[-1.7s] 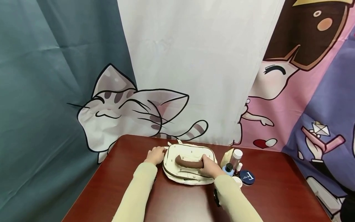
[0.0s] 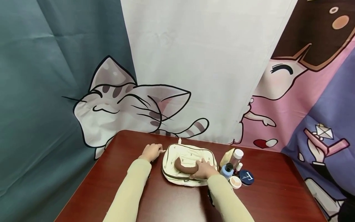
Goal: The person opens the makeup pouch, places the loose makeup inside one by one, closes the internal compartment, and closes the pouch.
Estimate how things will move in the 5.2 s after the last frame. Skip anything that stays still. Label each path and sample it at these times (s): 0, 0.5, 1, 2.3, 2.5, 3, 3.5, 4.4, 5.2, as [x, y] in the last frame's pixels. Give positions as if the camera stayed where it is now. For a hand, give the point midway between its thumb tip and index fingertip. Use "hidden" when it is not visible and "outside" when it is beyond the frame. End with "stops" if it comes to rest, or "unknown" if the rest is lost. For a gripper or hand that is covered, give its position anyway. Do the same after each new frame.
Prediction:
cream makeup pouch with brown handle: [189, 165] [190, 162] [191, 162] [191, 158] stops
left hand: [162, 153] [163, 156] [162, 166] unknown
right hand: [192, 173] [193, 170] [195, 166] [191, 161] [193, 157] [193, 156] [191, 150] [197, 145] [175, 176]

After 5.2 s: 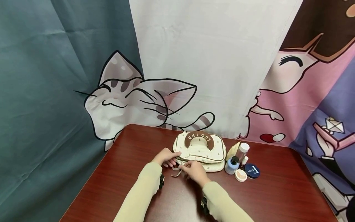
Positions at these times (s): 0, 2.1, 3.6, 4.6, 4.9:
left hand: [178, 159] [178, 155] [204, 158] [207, 169] [209, 170]
right hand: [181, 169] [223, 162] [221, 143] [216, 134] [213, 134]

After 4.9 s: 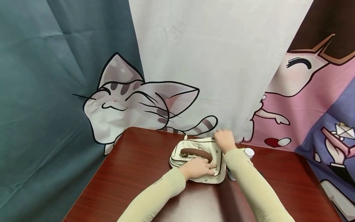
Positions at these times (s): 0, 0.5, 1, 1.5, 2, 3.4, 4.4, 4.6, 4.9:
right hand: [217, 138] [215, 139] [219, 176] [223, 164] [227, 135] [228, 135] [256, 166] [252, 168] [252, 168]

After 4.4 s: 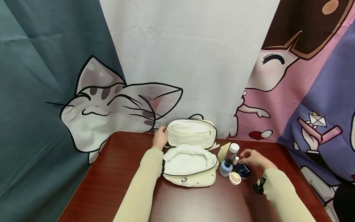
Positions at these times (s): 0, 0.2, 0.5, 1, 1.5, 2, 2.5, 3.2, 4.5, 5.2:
small dark red bottle with white cap: [235, 162] [235, 163] [236, 162] [243, 153] [233, 128] [204, 128] [184, 131] [181, 135] [176, 141] [176, 141]
right hand: [242, 161] [238, 163] [237, 162] [244, 150] [235, 123] [205, 124] [188, 129] [182, 133] [183, 138] [238, 132]

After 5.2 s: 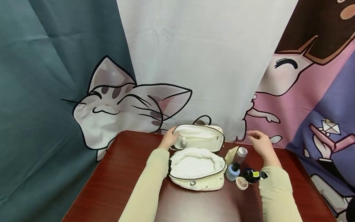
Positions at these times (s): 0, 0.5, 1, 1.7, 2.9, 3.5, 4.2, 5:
round navy blue compact: [250, 176] [250, 176] [253, 168] [257, 157] [218, 133] [202, 135] [196, 138] [195, 140]

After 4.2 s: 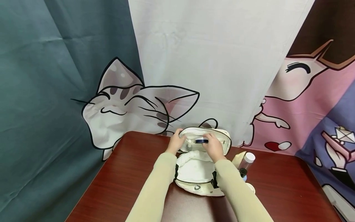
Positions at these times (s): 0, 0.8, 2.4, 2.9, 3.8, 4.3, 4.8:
round navy blue compact: [202, 141] [201, 143] [198, 148] stops
small round white and peach jar: [250, 188] [250, 188] [250, 188] [249, 188] [254, 147] [228, 140] [218, 140]
right hand: [203, 140] [202, 143] [256, 179] [248, 190] [251, 145] [229, 138] [217, 137]

